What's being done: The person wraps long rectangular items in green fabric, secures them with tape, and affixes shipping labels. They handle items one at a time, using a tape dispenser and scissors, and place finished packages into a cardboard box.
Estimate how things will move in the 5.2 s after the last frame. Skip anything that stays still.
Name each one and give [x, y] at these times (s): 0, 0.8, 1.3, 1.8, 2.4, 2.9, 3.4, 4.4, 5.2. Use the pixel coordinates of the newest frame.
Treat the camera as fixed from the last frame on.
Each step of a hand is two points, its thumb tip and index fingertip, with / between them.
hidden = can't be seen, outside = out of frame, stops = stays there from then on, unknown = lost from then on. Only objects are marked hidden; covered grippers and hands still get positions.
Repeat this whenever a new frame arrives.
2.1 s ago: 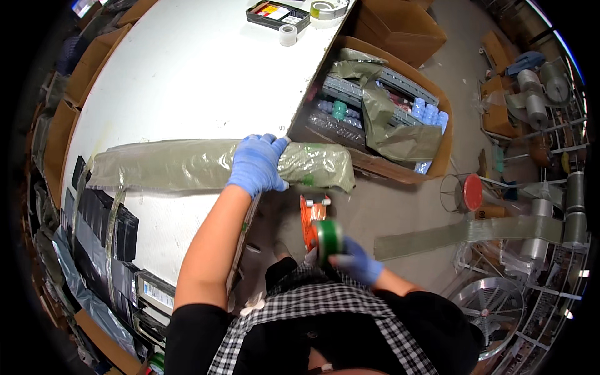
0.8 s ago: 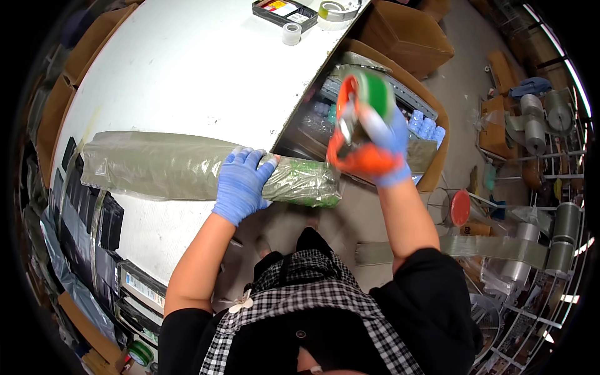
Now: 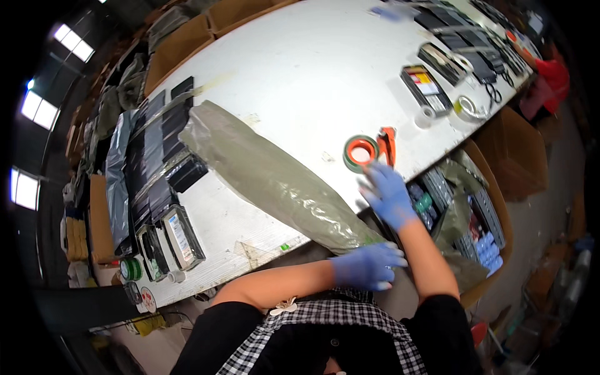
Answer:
long package wrapped in green fabric: [277, 183] [299, 195] [262, 160] [298, 153] [304, 158] [309, 191] [305, 188] [292, 192] [293, 181]
left hand: [382, 274]/[391, 263] [199, 170]/[210, 164] [273, 235]/[272, 226] [312, 254]/[304, 244] [300, 229]/[301, 223] [305, 242]/[308, 238] [308, 250]/[310, 248] [300, 270]/[297, 262] [292, 253]/[290, 255]
right hand: [367, 192]/[372, 171] [428, 223]/[419, 219] [281, 169]/[275, 144] [361, 168]/[351, 150] [358, 221]/[355, 212] [363, 228]/[364, 223] [365, 229]/[361, 228] [361, 240]/[356, 232] [338, 233]/[343, 227]

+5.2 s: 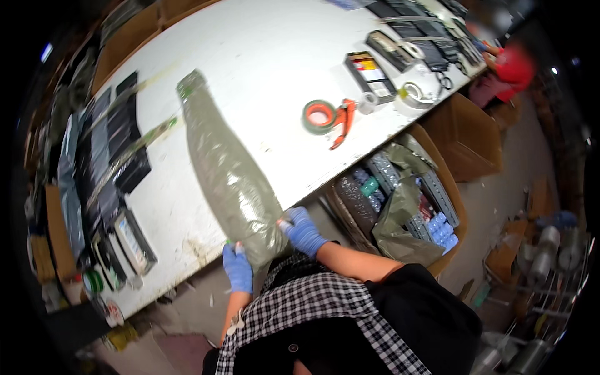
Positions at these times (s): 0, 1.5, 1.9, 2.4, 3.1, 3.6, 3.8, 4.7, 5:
long package wrapped in green fabric: [230, 173] [203, 194] [203, 194] [236, 190] [243, 195] [234, 200] [242, 191] [253, 190] [249, 188]
white tape dispenser with yellow-green tape: [415, 97] [295, 226] [340, 204] [308, 231] [328, 216] [346, 202] [273, 256] [358, 220] [270, 291]
left hand: [236, 246]/[234, 248] [245, 254]/[271, 231] [229, 246]/[236, 248] [258, 260]/[264, 252] [275, 252]/[292, 217] [256, 243]/[286, 225] [264, 235]/[297, 215] [272, 234]/[297, 217] [270, 233]/[296, 213]
right hand: [279, 222]/[284, 216] [323, 213]/[309, 201] [350, 195]/[341, 187] [317, 223]/[304, 222] [299, 235]/[285, 228] [376, 202]/[349, 186] [301, 240]/[289, 233] [387, 229]/[357, 208] [286, 301]/[278, 278]

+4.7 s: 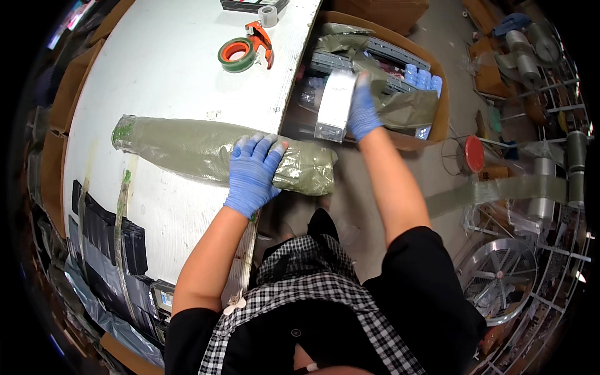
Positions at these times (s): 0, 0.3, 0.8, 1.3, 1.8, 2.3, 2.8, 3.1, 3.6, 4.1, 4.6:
long package wrapped in green fabric: [221, 153] [218, 157] [220, 159] [200, 163] [176, 171] [154, 164] [145, 175] [146, 170] stops
white tape dispenser with yellow-green tape: [336, 105] [318, 224] [325, 111] [235, 101] [229, 102] stops
white and blue shipping label: [185, 308] [185, 308] [185, 308] [185, 308] [185, 308] [181, 304] [178, 305] [163, 298] [155, 223] [155, 221] [175, 246]
left hand: [277, 181]/[281, 144] [275, 182]/[278, 143] [279, 186]/[278, 150] [331, 189]/[329, 181] [267, 218]/[268, 209] [200, 300]/[188, 300] [193, 304]/[194, 309] [187, 298]/[184, 301] [191, 261]/[193, 256] [191, 259]/[192, 256] [197, 261]/[196, 261]
right hand: [365, 86]/[325, 94] [341, 219]/[315, 207] [313, 122]/[325, 104] [246, 122]/[238, 112] [267, 181]/[275, 186] [248, 191]/[238, 175] [224, 223]/[211, 214] [189, 269]/[190, 260] [172, 225]/[164, 216] [172, 225]/[162, 215] [186, 230]/[160, 188]

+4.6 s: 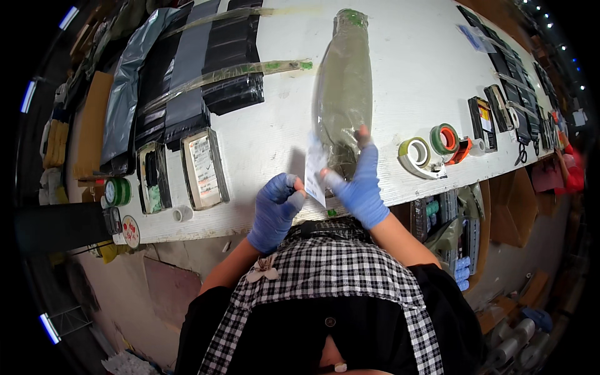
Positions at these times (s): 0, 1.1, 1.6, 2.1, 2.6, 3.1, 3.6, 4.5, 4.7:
long package wrapped in green fabric: [344, 98] [344, 98] [344, 98] [343, 94] [366, 34] outside hidden hidden hidden
white and blue shipping label: [316, 171] [403, 77] [354, 99] [354, 89] [375, 22] hidden hidden hidden hidden
left hand: [303, 193]/[302, 192] [209, 272]/[204, 265] [275, 221]/[275, 204] [322, 114]/[337, 122] [338, 36]/[356, 42] [310, 173]/[318, 161] [297, 227]/[302, 217] [278, 232]/[280, 219] [298, 235]/[302, 221]
right hand: [326, 172]/[355, 134] [420, 95]/[420, 92] [333, 78]/[348, 56] [333, 179]/[367, 160] [389, 126]/[386, 122] [322, 119]/[324, 116] [337, 200]/[348, 176] [342, 196]/[349, 174] [342, 198]/[349, 178]

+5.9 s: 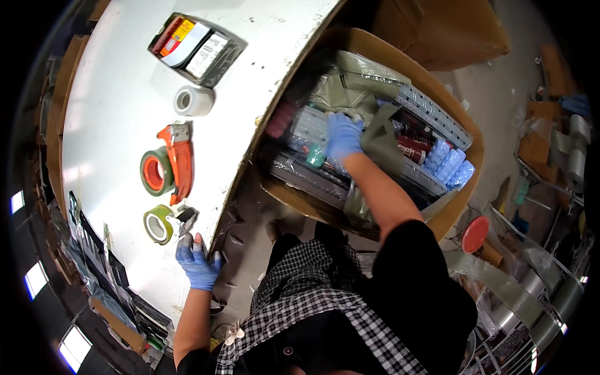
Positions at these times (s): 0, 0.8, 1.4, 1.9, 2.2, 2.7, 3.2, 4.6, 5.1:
white tape dispenser with yellow-green tape: [168, 224] [168, 224] [178, 225] [267, 279] [260, 315] [261, 336] [272, 261] outside [237, 277]
plastic-wrapped bundle of grey metal rails: [347, 142] outside [167, 238] [161, 255] [164, 258] [164, 258] [164, 258] [168, 236] [165, 254]
left hand: [213, 250]/[195, 232] [283, 354]/[197, 337] [172, 271]/[163, 256] [215, 295]/[178, 284] [264, 343]/[260, 316] [241, 337]/[241, 330] [229, 314]/[238, 310] [218, 271]/[222, 246] [239, 301]/[235, 284]

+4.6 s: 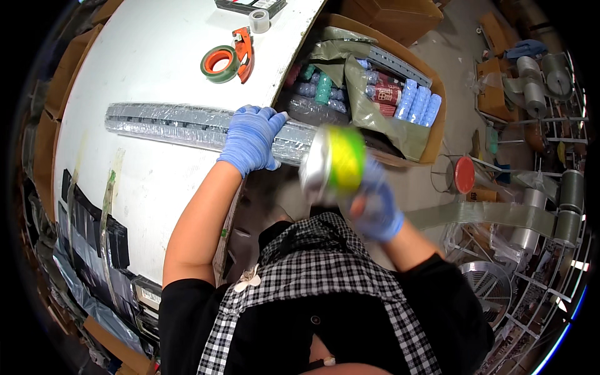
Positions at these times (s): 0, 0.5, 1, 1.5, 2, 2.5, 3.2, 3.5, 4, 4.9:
white tape dispenser with yellow-green tape: [333, 164] [320, 90] [275, 29] [282, 25] [292, 39] [353, 104] [311, 93] [308, 116] [335, 114] [319, 76]
plastic-wrapped bundle of grey metal rails: [214, 130] [211, 144] [206, 142] [209, 151] [137, 154] [202, 131] [208, 133] [210, 133] [204, 129] [205, 134]
left hand: [271, 158]/[282, 115] [298, 184]/[300, 145] [323, 183]/[327, 146] [250, 168]/[256, 130] [45, 104]/[57, 110] [321, 163]/[302, 131] [294, 183]/[299, 186] [297, 183]/[281, 160] [272, 154]/[276, 109] [281, 166]/[279, 124]
right hand: [345, 174]/[320, 144] [309, 109]/[318, 90] [281, 64]/[279, 51] [337, 103]/[324, 96] [294, 59]/[294, 51] [376, 74]/[358, 76] [314, 60]/[307, 67] [319, 98]/[296, 111] [383, 116]/[325, 101] [301, 94]/[316, 76]

